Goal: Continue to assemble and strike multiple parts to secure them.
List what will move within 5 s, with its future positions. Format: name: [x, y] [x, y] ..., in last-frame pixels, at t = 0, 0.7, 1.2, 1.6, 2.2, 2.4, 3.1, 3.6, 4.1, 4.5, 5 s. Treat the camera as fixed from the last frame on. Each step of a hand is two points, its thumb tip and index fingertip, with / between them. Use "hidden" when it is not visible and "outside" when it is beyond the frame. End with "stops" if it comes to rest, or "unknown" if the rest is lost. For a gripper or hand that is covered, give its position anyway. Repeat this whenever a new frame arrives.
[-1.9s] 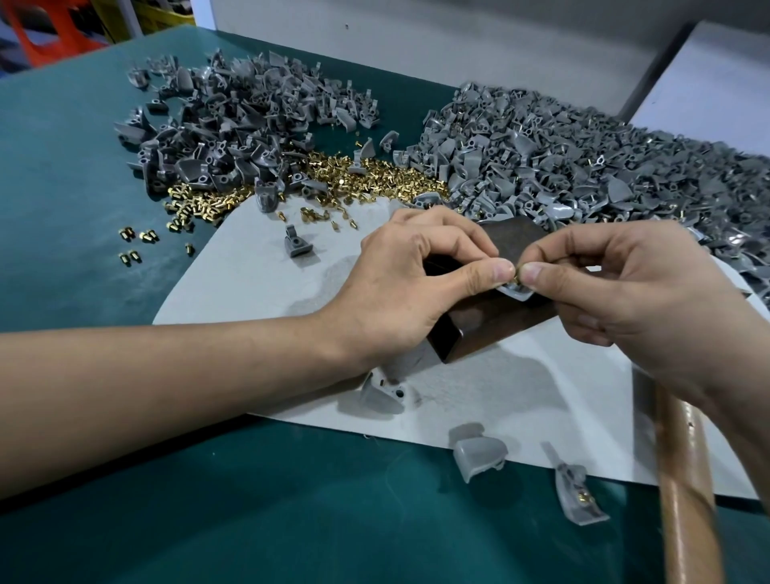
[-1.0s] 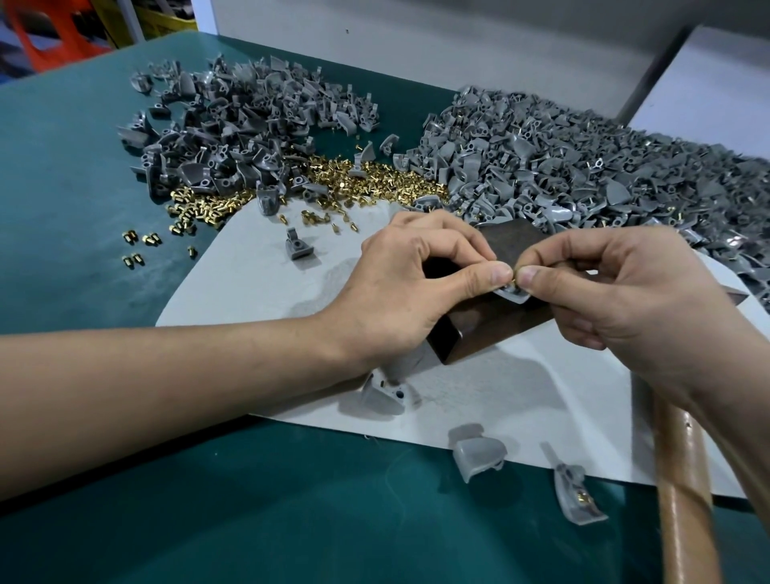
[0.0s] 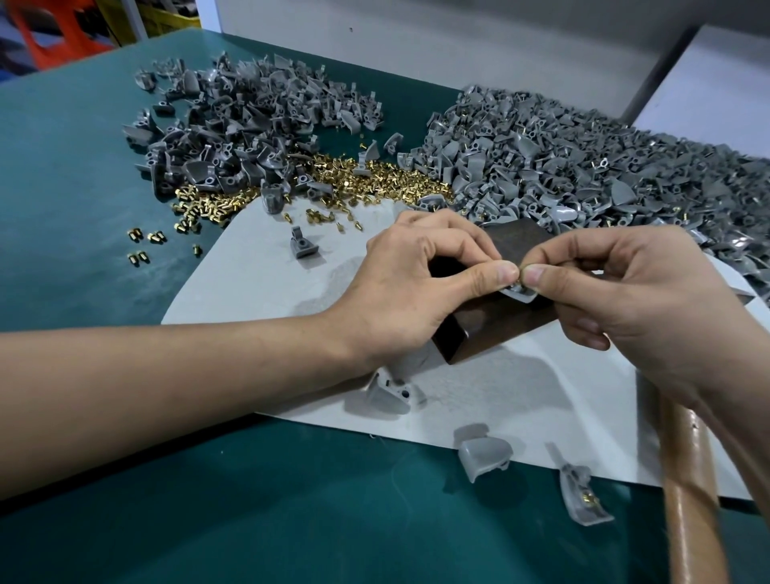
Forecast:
wooden-handled hammer: [686, 430] [686, 430] [686, 430] [686, 430] [749, 417] outside [737, 353] outside [717, 418] [688, 406] [643, 400]
gray plastic part: [520, 293] [520, 295] [520, 291] [516, 287] [511, 283] [512, 276] [514, 279] [514, 276] [508, 275] [513, 279] [508, 275]
left hand: [518, 270]/[505, 283] [523, 271]/[509, 284] [517, 272]/[503, 285] [513, 265]/[507, 274] [500, 274]/[507, 270] [501, 274]/[504, 268] [496, 273]/[500, 271] [499, 275]/[500, 274] [491, 275]/[490, 270] [501, 276]/[496, 273] [494, 271]/[489, 262]
right hand: [518, 274]/[520, 286] [514, 276]/[516, 288] [524, 267]/[517, 284] [578, 236]/[569, 270] [658, 380]/[644, 386] [685, 350]/[711, 347] [616, 305]/[586, 252] [764, 269]/[687, 237] [645, 334]/[625, 337] [655, 339]/[658, 304] [466, 152]/[452, 142]

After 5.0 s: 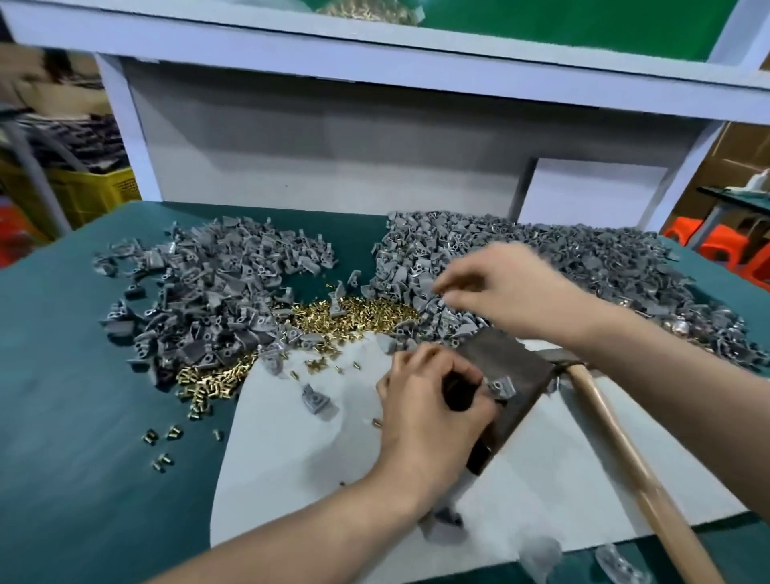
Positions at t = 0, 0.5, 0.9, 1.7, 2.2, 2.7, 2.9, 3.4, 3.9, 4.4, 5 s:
small brass pin: hidden hidden hidden [506, 367] [505, 383] [503, 390] [501, 391] [501, 383] stops
left hand: [486, 384]/[485, 383] [488, 386]/[477, 386] [487, 386]/[486, 383] [496, 383]/[497, 383] [494, 375]/[493, 380] [494, 374]/[495, 381] [493, 370]/[495, 374] [502, 375]/[495, 374] stops
right hand: [435, 295]/[420, 288] [383, 309]/[375, 316] [455, 313]/[455, 312] [502, 365]/[506, 368] [502, 391]/[502, 392] [505, 396]/[497, 388] [499, 394]/[495, 389] [504, 389]/[493, 382] [498, 385]/[494, 383] stops

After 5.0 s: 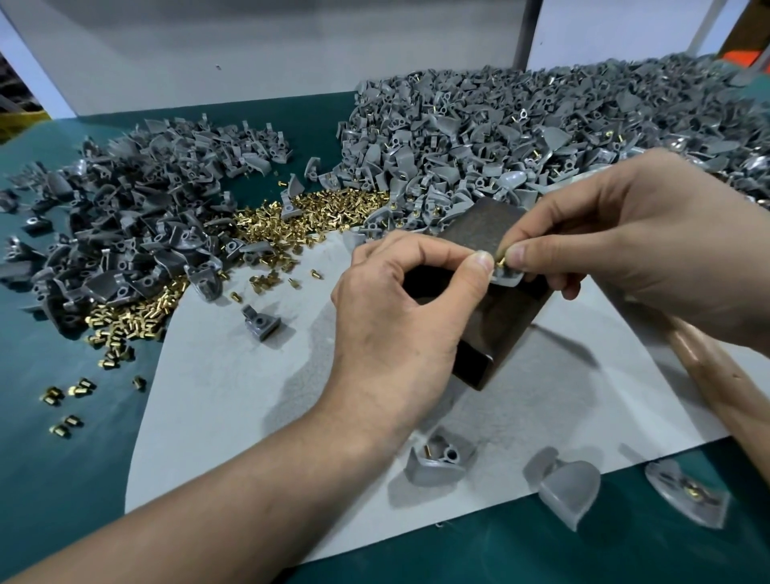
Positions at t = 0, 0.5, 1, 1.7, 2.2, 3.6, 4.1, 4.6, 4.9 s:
wooden-handled hammer: [698, 353] [698, 353] [698, 353] outside outside outside outside outside outside
gray plastic part: [505, 276] [505, 274] [510, 275] [498, 269] [493, 275] [507, 272] [515, 273] [522, 254] hidden
small brass pin: [502, 261] [502, 261] [508, 262] [496, 266] hidden [508, 265] [509, 265] [523, 244] hidden
left hand: [501, 254]/[499, 267] [497, 256]/[497, 269] [500, 262]/[494, 275] [482, 276]/[476, 276] [475, 283]/[472, 286] [489, 276]/[486, 285] [496, 270]/[491, 286] [515, 245]/[503, 255] unknown
right hand: [493, 268]/[493, 268] [507, 255]/[498, 261] [602, 250]/[630, 247] [689, 251]/[614, 221] [607, 233]/[552, 209] [735, 96]/[673, 122] unknown

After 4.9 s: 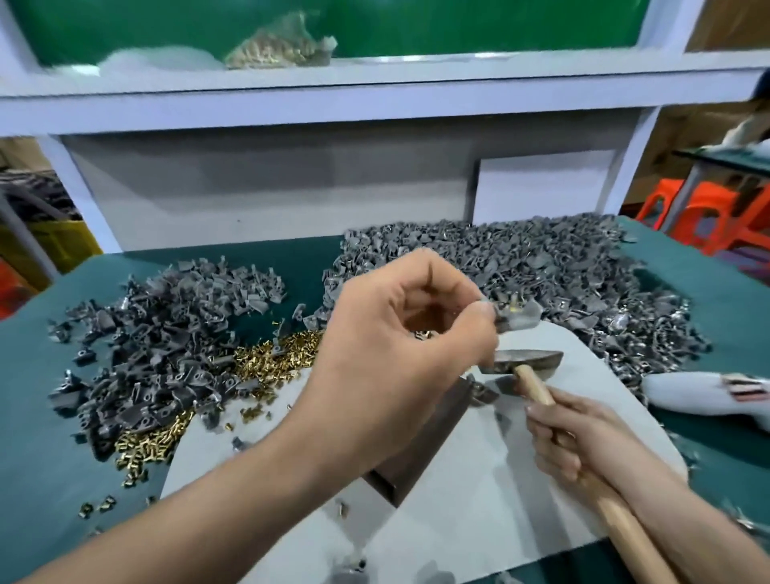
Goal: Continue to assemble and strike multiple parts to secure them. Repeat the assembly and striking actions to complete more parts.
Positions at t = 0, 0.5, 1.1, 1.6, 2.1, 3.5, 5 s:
wooden-handled hammer: [575, 455] [580, 455] [571, 447] [542, 447] [497, 381] stops
gray plastic part: [515, 317] [587, 306] hidden hidden hidden hidden hidden
gray plastic part: hidden hidden hidden [276, 337] [385, 404] [403, 416] [404, 440]
small brass pin: [515, 302] [580, 291] hidden hidden hidden hidden hidden
left hand: [492, 318]/[497, 328] [564, 306]/[563, 322] [415, 249]/[409, 221] [271, 325]/[273, 330] [390, 397]/[369, 421] [399, 333]/[404, 322] [396, 425]/[400, 421]
right hand: [523, 416]/[532, 415] [523, 416]/[524, 412] [518, 420]/[509, 413] [507, 425]/[513, 377] [407, 444]/[411, 383] [397, 356]/[395, 339] [409, 422]/[411, 427]

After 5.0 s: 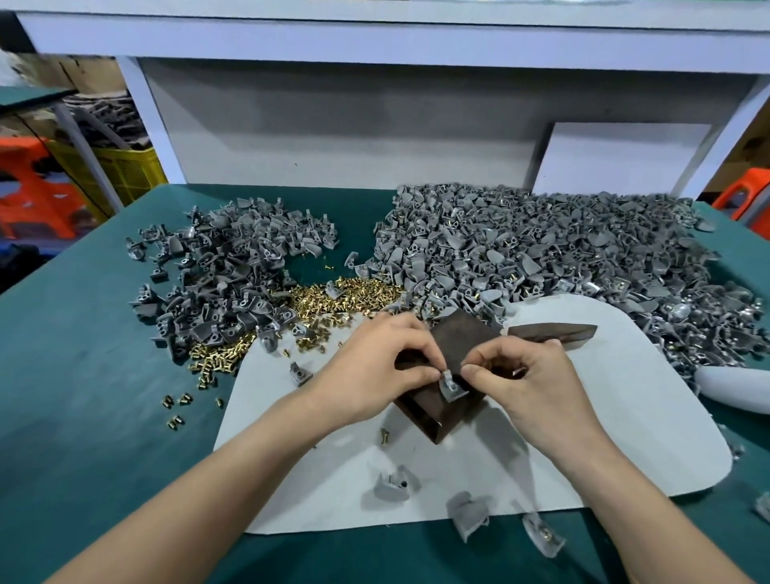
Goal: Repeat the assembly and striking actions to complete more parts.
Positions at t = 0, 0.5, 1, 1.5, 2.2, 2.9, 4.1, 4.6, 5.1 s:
left hand: [444, 372]/[449, 369] [456, 394]/[453, 375] [458, 355]/[454, 365] [449, 359]/[448, 365] [443, 368]/[441, 377] stops
right hand: [457, 372]/[460, 375] [463, 377]/[464, 378] [460, 372]/[464, 375] [459, 373]/[462, 374] [450, 369]/[450, 371] [446, 370]/[449, 372] [448, 372]/[452, 372] [445, 370]/[448, 374] [466, 355]/[451, 364]

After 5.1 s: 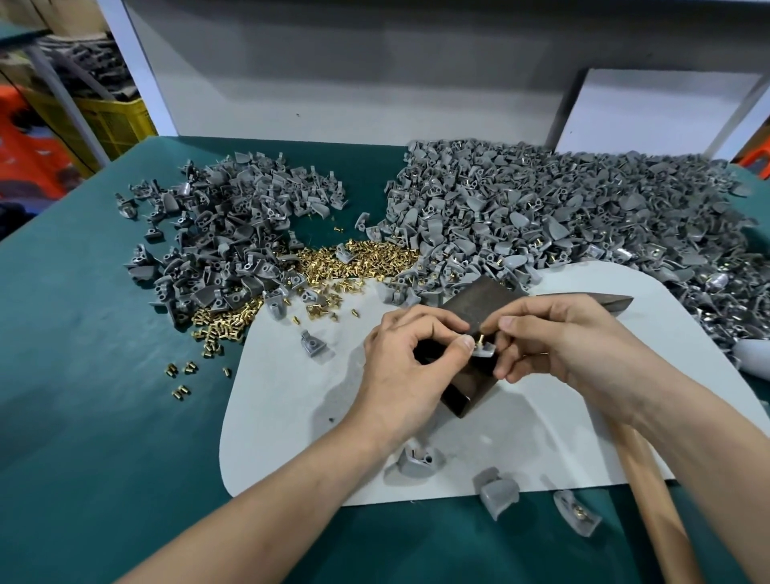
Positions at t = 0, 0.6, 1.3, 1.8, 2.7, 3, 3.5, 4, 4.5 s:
wooden-handled hammer: [624, 434] [619, 413] [692, 433] [681, 391] [768, 362] [691, 402] [701, 403] [650, 403] [638, 409]
gray plastic part: [482, 349] [482, 341] [479, 343] [478, 337] [469, 323] [527, 307] [538, 318] [481, 333] [477, 332]
small brass pin: [481, 341] [481, 335] [479, 339] [478, 334] [468, 319] [522, 294] [535, 304] [482, 329] [476, 330]
left hand: [470, 337]/[474, 350] [470, 346]/[469, 341] [464, 345]/[467, 342] [466, 346]/[468, 348] [458, 328]/[458, 333] [510, 307]/[526, 310] [526, 316]/[531, 322] [470, 346]/[477, 329] [467, 337]/[468, 335]
right hand: [494, 325]/[478, 335] [558, 357]/[609, 351] [568, 376]/[548, 316] [553, 339]/[531, 261] [690, 294]/[664, 230] [641, 341]/[627, 331] [641, 351]/[610, 339] [567, 340]/[545, 284] [554, 355]/[536, 301]

